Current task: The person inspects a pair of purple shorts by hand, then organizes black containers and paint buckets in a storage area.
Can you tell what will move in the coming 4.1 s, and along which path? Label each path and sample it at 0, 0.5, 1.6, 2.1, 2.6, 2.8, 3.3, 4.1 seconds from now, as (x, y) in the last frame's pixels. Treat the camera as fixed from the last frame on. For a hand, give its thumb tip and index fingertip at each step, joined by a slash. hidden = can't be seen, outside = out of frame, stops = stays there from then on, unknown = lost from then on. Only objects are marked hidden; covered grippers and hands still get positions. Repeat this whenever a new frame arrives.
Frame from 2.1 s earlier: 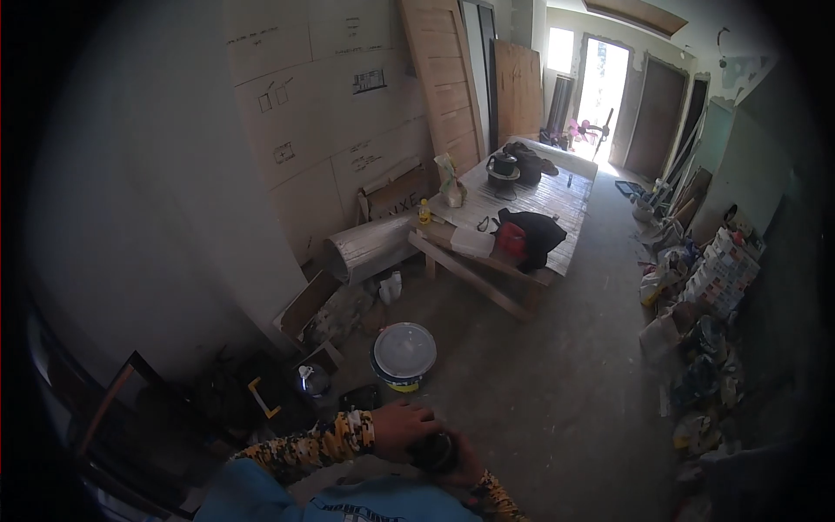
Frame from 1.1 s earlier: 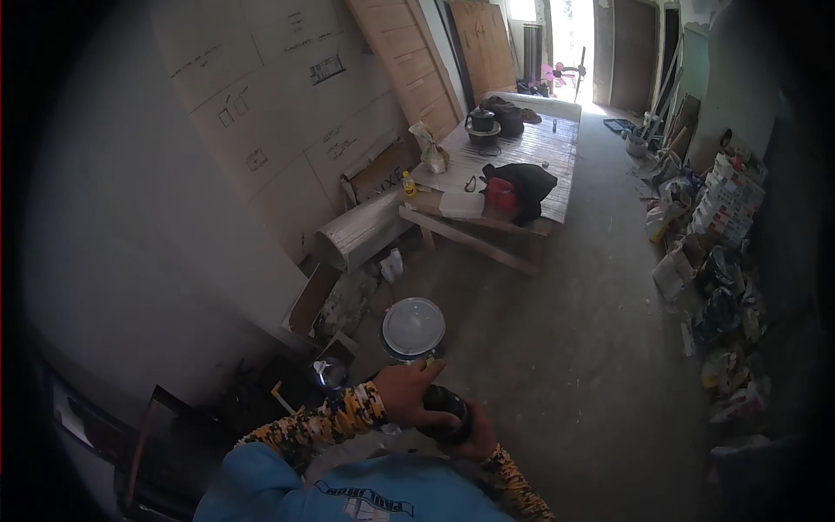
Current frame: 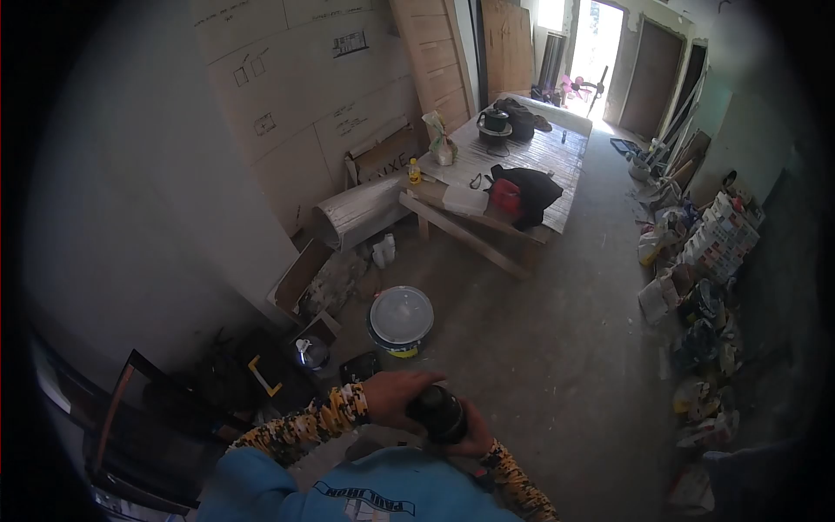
black water bottle: (438, 414) (448, 412) (443, 421) (440, 416) (437, 412) (439, 413) (432, 411) (403, 414)
left hand: (425, 428)/(441, 380) (424, 422)/(441, 382) (406, 419)/(425, 393) (405, 399)/(412, 380) (442, 411)/(425, 382) (440, 406)/(426, 382) (409, 369)/(416, 382) (380, 374)/(385, 377)
right hand: (435, 447)/(446, 402) (445, 448)/(456, 405) (443, 456)/(444, 404) (438, 448)/(442, 401) (435, 442)/(438, 395) (433, 447)/(442, 396) (431, 447)/(434, 396) (402, 452)/(409, 401)

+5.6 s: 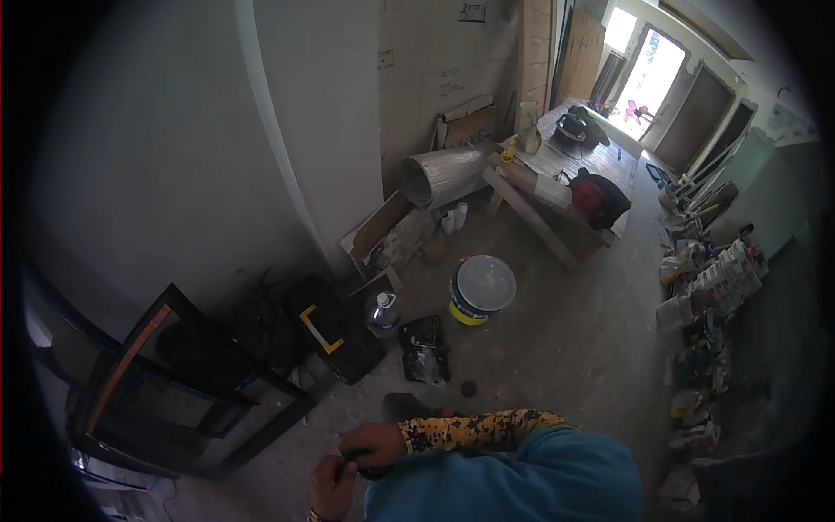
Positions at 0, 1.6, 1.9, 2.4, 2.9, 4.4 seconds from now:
black water bottle: (369, 463) (414, 399) (415, 400) (406, 389) stops
left hand: (356, 465)/(349, 469) (263, 347)/(264, 353) (286, 343)/(286, 346) (301, 345)/(298, 336) (268, 340)/(268, 337) (276, 362)/(272, 363)
right hand: (356, 465)/(355, 458) (416, 404)/(420, 400) (415, 403)/(418, 399) (402, 386)/(403, 378) (383, 395)/(386, 394) (253, 338)/(255, 339)

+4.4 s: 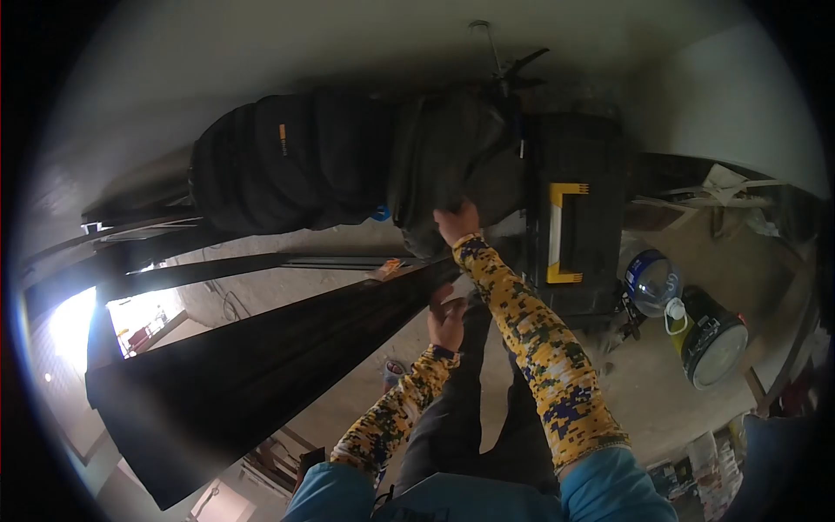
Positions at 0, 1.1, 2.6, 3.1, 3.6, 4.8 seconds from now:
dark olive-gray backpack: (454, 167) (548, 262) (628, 221) stops
left hand: (463, 303)/(452, 285) (453, 295)/(444, 281) (456, 225)/(449, 223) (403, 172)/(387, 164) (415, 175)/(402, 177) outside
right hand: (435, 209)/(439, 201) (564, 415)/(560, 335) (629, 356)/(632, 341) (563, 441)/(562, 439) (575, 423)/(573, 419) (571, 474)/(567, 463)

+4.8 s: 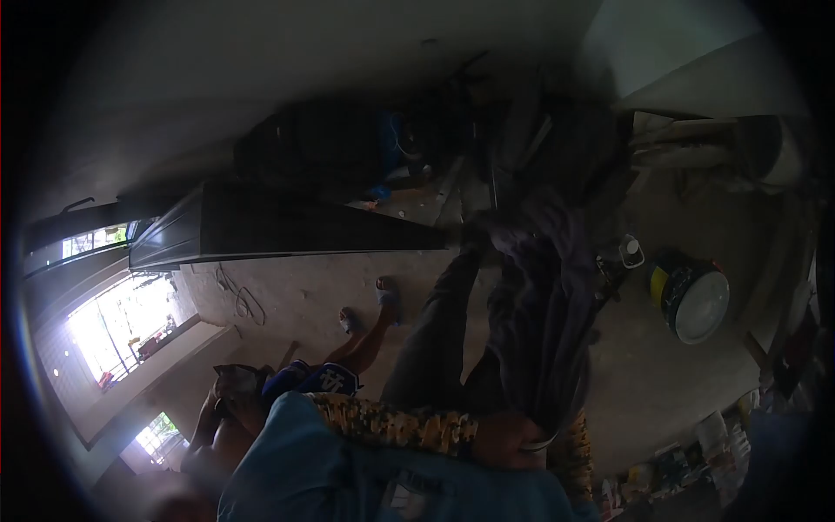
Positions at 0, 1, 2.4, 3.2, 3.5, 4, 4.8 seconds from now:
purple shorts with white stripes: (541, 307) (493, 431) outside outside outside outside outside
left hand: (539, 462)/(542, 450) (520, 376)/(537, 362) outside outside (539, 509)/(546, 500) outside outside
right hand: (537, 383)/(532, 372) (499, 451)/(500, 432) unknown

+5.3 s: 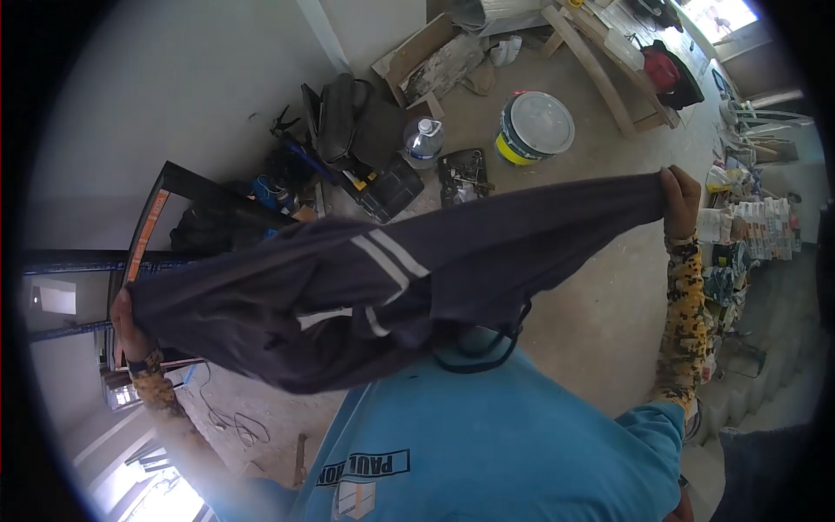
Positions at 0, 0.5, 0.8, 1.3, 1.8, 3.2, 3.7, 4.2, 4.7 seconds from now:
purple shorts with white stripes: (391, 287) (376, 215) (367, 200) (534, 164) (500, 277) (385, 171) (467, 188) (436, 282) (324, 304)
left hand: (121, 295)/(134, 285) (133, 243)/(141, 260) (139, 231)/(147, 244) (444, 216)/(444, 209) (483, 242)/(471, 238) (221, 182)/(206, 176) (409, 159)/(387, 165) (430, 404)/(397, 362) (133, 308)/(139, 321)
right hand: (663, 169)/(664, 190) (656, 131)/(650, 134) (627, 103)/(622, 107) (661, 10)/(645, 6) (551, 201)/(539, 157) (580, 13)/(615, 60) (620, 55)/(649, 72) (476, 376)/(480, 344) (611, 148)/(630, 161)

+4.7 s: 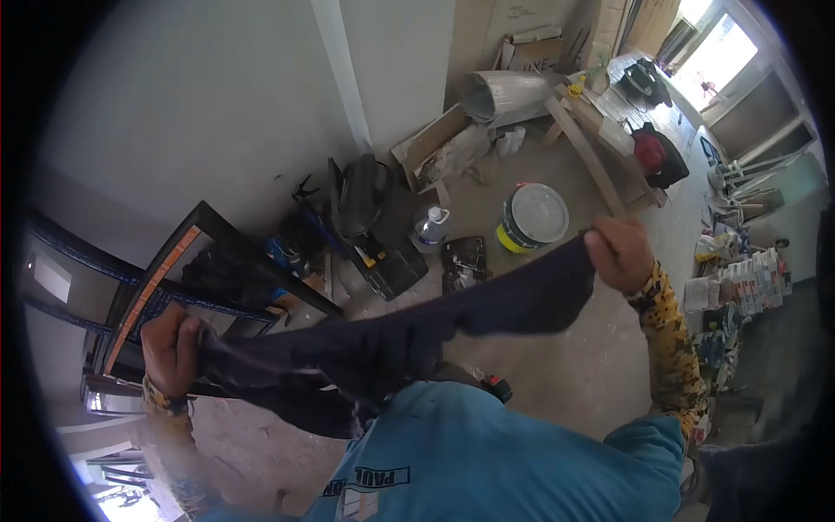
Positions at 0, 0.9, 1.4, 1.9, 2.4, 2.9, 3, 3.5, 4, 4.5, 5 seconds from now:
purple shorts with white stripes: (391, 346) (392, 255) (560, 217) (461, 342) (396, 399) (397, 337) (403, 331) (483, 363) (440, 404) (428, 249) (475, 165)
left hand: (195, 325)/(193, 338) (123, 244)/(120, 250) (440, 211)/(430, 211) (451, 312)/(425, 304) (327, 443)/(296, 437) (273, 297)/(271, 306) (285, 295)/(287, 296) (459, 374)/(430, 348) (227, 359)/(214, 364) (164, 266)/(162, 274) (242, 191)/(222, 171)
right hand: (580, 251)/(594, 258) (741, 123)/(742, 112) unknown

